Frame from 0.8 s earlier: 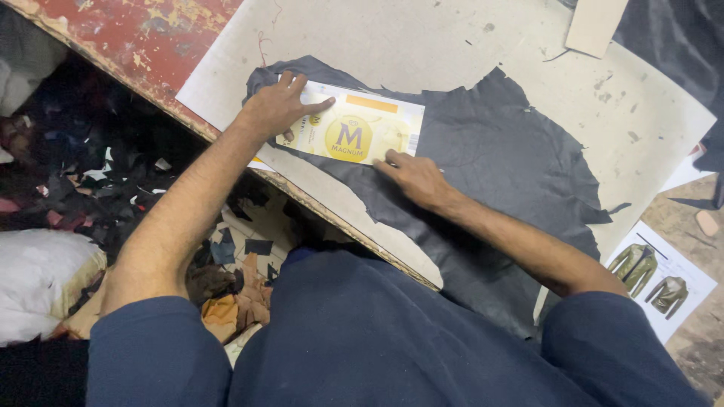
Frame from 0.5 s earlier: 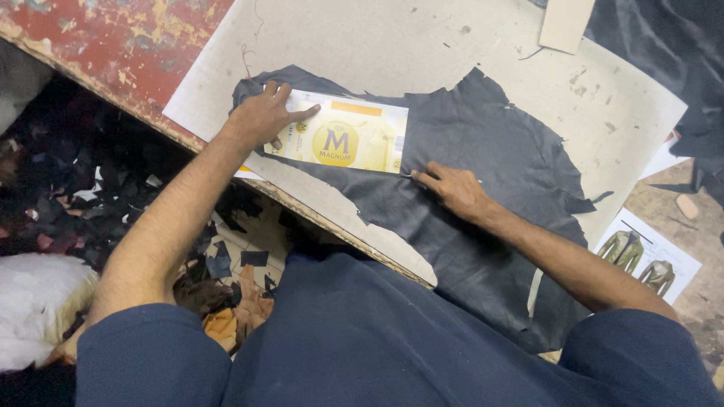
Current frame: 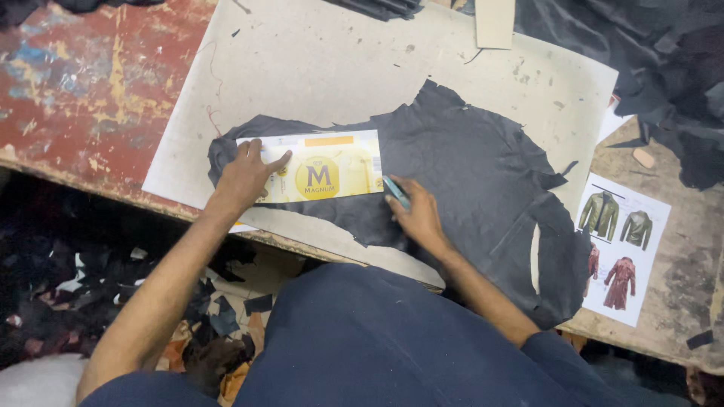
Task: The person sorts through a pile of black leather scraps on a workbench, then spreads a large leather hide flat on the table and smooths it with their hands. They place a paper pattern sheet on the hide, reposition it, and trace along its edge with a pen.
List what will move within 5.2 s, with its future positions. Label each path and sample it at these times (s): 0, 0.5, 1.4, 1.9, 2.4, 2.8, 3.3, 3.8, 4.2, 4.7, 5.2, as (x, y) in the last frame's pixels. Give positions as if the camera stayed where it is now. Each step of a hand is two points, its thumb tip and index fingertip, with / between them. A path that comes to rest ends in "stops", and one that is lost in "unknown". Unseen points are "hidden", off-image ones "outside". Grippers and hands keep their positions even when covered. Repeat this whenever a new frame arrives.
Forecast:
cardboard pattern sheet: (313, 166) (282, 164) (444, 159) (442, 161) (441, 161) (443, 161) (443, 160) (440, 158) (454, 152) (447, 159) (439, 156)
teal pen-like cutter: (397, 192) (337, 226) (509, 178) (512, 184) (509, 183) (510, 182) (511, 184) (479, 154) (426, 134) (437, 137) (531, 127)
left hand: (259, 187)/(290, 153) (291, 184)/(278, 160) (384, 195)/(385, 165) (385, 196)/(388, 164) (385, 196)/(386, 163) (385, 196)/(387, 162) (385, 197)/(387, 162) (384, 192)/(387, 163) (395, 187)/(416, 166) (385, 187)/(415, 171) (377, 179)/(409, 166)
right hand: (389, 199)/(393, 179) (324, 219)/(330, 187) (489, 177)/(517, 165) (487, 181)/(518, 171) (484, 183)/(516, 171) (484, 182)/(515, 171) (485, 184)/(515, 171) (476, 170)/(478, 148) (403, 141)/(396, 133) (414, 146)/(403, 136) (537, 132)/(529, 125)

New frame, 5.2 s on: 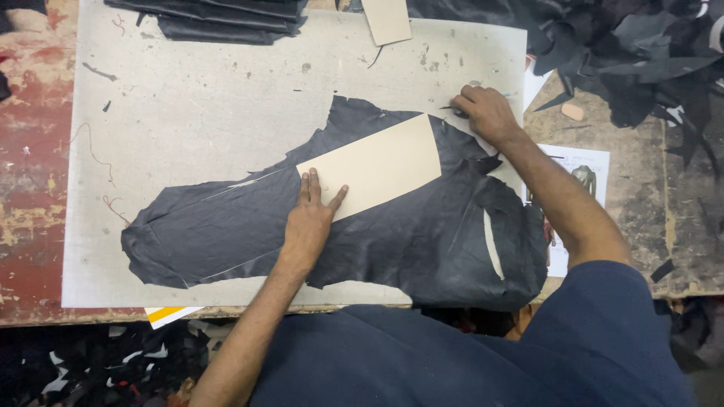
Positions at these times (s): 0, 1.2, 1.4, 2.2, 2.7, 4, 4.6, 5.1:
cardboard pattern sheet: (371, 165) (370, 162) (374, 163) (373, 166) (375, 163) (374, 162) (238, 125) (66, 153)
teal pen-like cutter: (455, 107) (449, 190) (465, 173) (450, 174) (364, 218) (485, 159) (505, 146) (505, 146)
cut black leather panel: hidden hidden hidden hidden hidden hidden (362, 157) (273, 203)
left hand: (315, 208)/(344, 184) (373, 168)/(409, 136) (351, 177)/(353, 153) (315, 197)/(313, 173) (332, 169)/(347, 156) (333, 189)/(335, 151) (180, 162)/(167, 148) (158, 223)/(154, 212)
right hand: (462, 111)/(452, 106) (449, 196)/(453, 189) (462, 179)/(466, 168) (433, 180)/(445, 159) (352, 225)/(333, 219) (485, 167)/(469, 157) (420, 159)/(435, 155) (257, 230)/(265, 224)

